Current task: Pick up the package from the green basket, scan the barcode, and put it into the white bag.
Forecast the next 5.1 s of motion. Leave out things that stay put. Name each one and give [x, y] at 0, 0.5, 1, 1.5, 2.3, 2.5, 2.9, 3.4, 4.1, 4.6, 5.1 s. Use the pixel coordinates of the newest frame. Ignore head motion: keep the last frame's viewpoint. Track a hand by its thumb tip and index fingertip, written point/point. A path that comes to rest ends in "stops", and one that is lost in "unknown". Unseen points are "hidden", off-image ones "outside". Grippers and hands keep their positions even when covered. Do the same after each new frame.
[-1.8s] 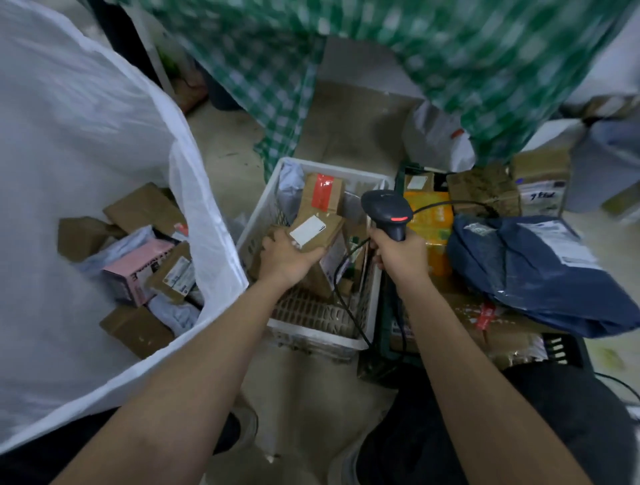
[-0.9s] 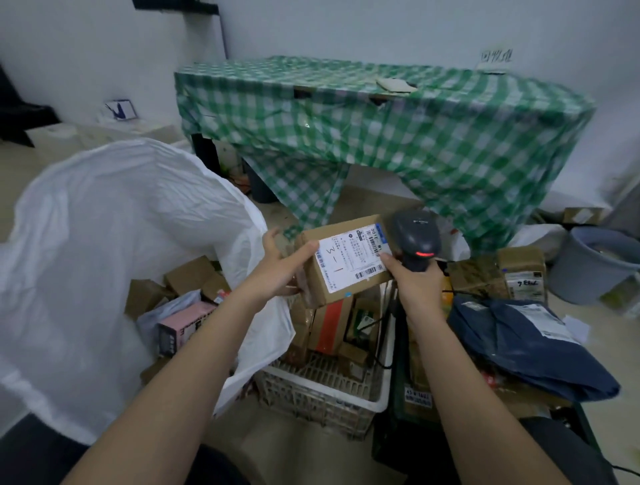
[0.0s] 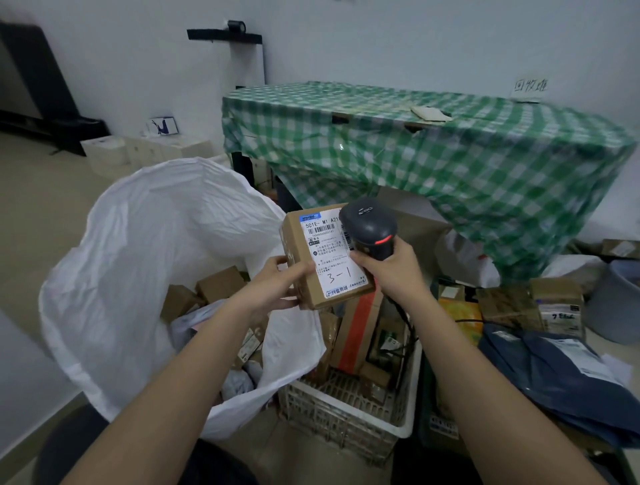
black handheld barcode scanner: [370, 228] [344, 245] [349, 238] [332, 218] [430, 296] [422, 287] [413, 286] [447, 263] [471, 250] [458, 224] [428, 208]
cardboard box with label marked 3-1: [326, 255] [301, 235] [300, 234] [200, 237] [229, 289] stops
long cardboard box with red tape: [357, 330] [357, 330] [357, 330] [357, 330] [370, 304] [368, 312] [363, 314] [377, 265] [379, 202] [352, 211] [363, 193]
left hand: [315, 266]/[293, 257] [299, 250]/[264, 230] [290, 251]/[257, 230] [192, 245]/[167, 232] [383, 298]/[375, 296] [384, 298]/[356, 284] [381, 302]/[346, 280] [388, 253]/[341, 230] [359, 174]/[307, 170] [295, 197]/[269, 194] [323, 237]/[278, 208]
right hand: [352, 253]/[363, 241] [335, 268]/[351, 282] [338, 262]/[355, 275] [314, 239]/[324, 244] [416, 307]/[419, 310] [409, 299]/[414, 301] [402, 297]/[405, 302] [428, 273]/[432, 276] [445, 259]/[452, 260] [433, 234]/[445, 232] [401, 211]/[412, 211]

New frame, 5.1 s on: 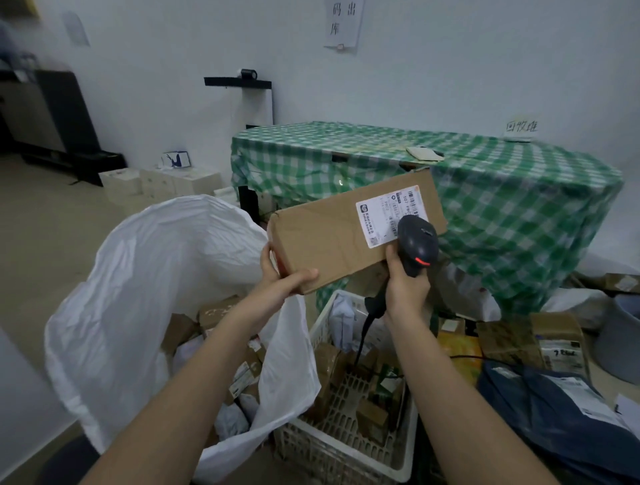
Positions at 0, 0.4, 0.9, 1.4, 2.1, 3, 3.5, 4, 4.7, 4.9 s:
black handheld barcode scanner: [417, 244] [420, 230] [408, 231] [388, 230] [347, 231] [347, 220] [355, 257] [413, 322] [403, 312] [402, 312]
long cardboard box with red tape: [355, 230] [353, 216] [340, 241] [329, 250] [291, 249] [212, 227] [250, 358] stops
left hand: [317, 271]/[276, 242] [323, 272]/[266, 212] [317, 290]/[307, 244] [310, 255]/[286, 235] [284, 261]/[265, 242] [190, 247]/[172, 226] [242, 274]/[230, 260] [378, 307]/[370, 294] [357, 319]/[345, 308] [348, 319]/[345, 320]
right hand: [391, 247]/[403, 246] [389, 236]/[403, 237] [376, 249]/[388, 238] [368, 254]/[376, 244] [333, 257]/[339, 269] [328, 241]/[334, 243] [339, 277]/[346, 281] [399, 338]/[407, 345] [392, 324]/[394, 326] [390, 322]/[393, 325]

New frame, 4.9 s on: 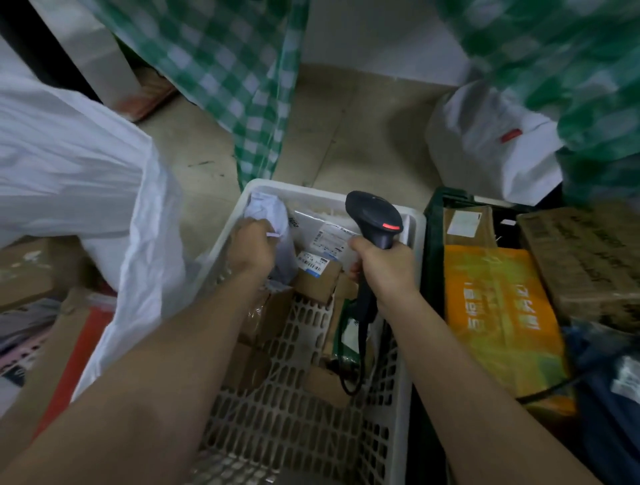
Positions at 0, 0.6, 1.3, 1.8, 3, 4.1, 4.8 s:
black handheld barcode scanner: [375, 218] [527, 238] hidden hidden hidden [496, 463] [410, 380]
pale grey plastic mailer: [272, 232] [361, 267] outside [169, 293] [77, 233] outside outside
left hand: [274, 235]/[272, 237] [368, 167]/[345, 171] unknown
right hand: [351, 242]/[357, 251] [421, 291]/[436, 282] unknown

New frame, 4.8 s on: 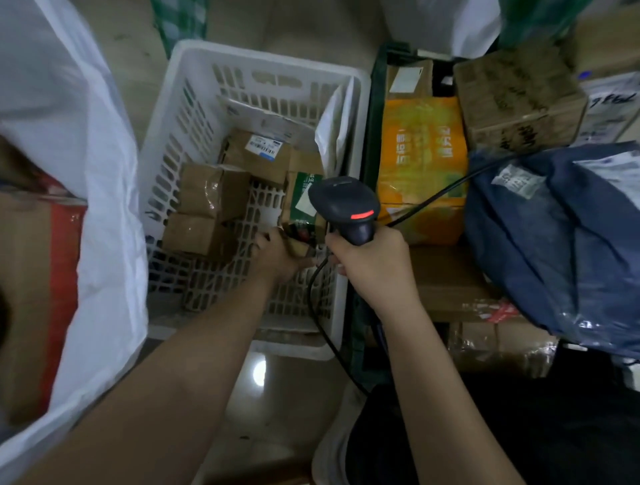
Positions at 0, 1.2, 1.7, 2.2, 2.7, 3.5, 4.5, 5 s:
black handheld barcode scanner: [346, 207] [360, 185] outside outside hidden [314, 203] [402, 83] outside
small narrow cardboard box: [296, 245] [116, 195] outside outside outside outside stops
large white bubble mailer: [331, 130] [331, 130] [331, 130] [331, 130] [331, 130] hidden [300, 86] [134, 87]
right hand: [332, 235]/[339, 248] [119, 305]/[228, 222] outside outside outside [283, 255]/[296, 274] [363, 118]/[367, 130] [259, 36]/[327, 15]

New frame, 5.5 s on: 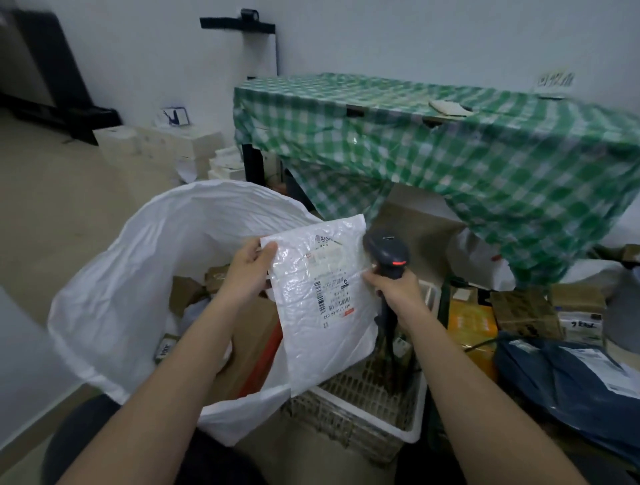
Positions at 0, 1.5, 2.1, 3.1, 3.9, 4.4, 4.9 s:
black handheld barcode scanner: [387, 253] [343, 281] [341, 280] [448, 283] [464, 264] [373, 233] [331, 243]
large white bubble mailer: [320, 298] [285, 250] [226, 329] stops
small white mailer with blue lettering: hidden hidden hidden [422, 328] [396, 246] [312, 248] [304, 310]
left hand: [272, 240]/[279, 242] [247, 255]/[237, 241] [220, 271]/[201, 242] [428, 314]/[417, 314] [364, 236]/[368, 238] [258, 265]/[257, 247] [283, 268]/[281, 253]
right hand: [363, 275]/[373, 271] [341, 308]/[357, 317] [334, 304]/[347, 312] [440, 292]/[441, 296] [437, 270]/[453, 268] [344, 261]/[365, 242] [321, 284]/[327, 253]

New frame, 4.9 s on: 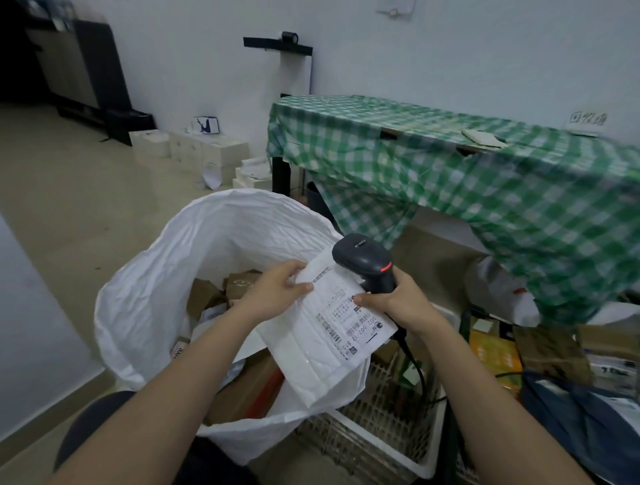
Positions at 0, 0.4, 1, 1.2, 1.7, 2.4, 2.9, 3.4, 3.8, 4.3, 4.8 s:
black handheld barcode scanner: [365, 261] [411, 259] [369, 248] [368, 241] [371, 230] [329, 256] [339, 257] [434, 316] [475, 326] [462, 323] [463, 323]
small white mailer with blue lettering: [325, 325] [331, 280] [335, 304] [333, 317] [311, 281] [300, 250] [250, 265] [207, 322] stops
left hand: [314, 281]/[311, 265] [297, 271]/[297, 263] [301, 267]/[299, 239] [300, 286]/[310, 270] [270, 264]/[269, 258] [272, 247]/[266, 238] [225, 250]/[227, 238] [337, 305]/[339, 290] [421, 332]/[420, 322] [425, 370]/[413, 358] [416, 369]/[397, 348]
right hand: [352, 300]/[360, 271] [389, 280]/[403, 266] [363, 289]/[367, 263] [365, 282]/[366, 254] [369, 252]/[375, 253] [330, 282]/[334, 289] [334, 280]/[336, 283] [421, 335]/[422, 339] [460, 342]/[461, 345] [451, 334]/[450, 342] [451, 333]/[451, 337]

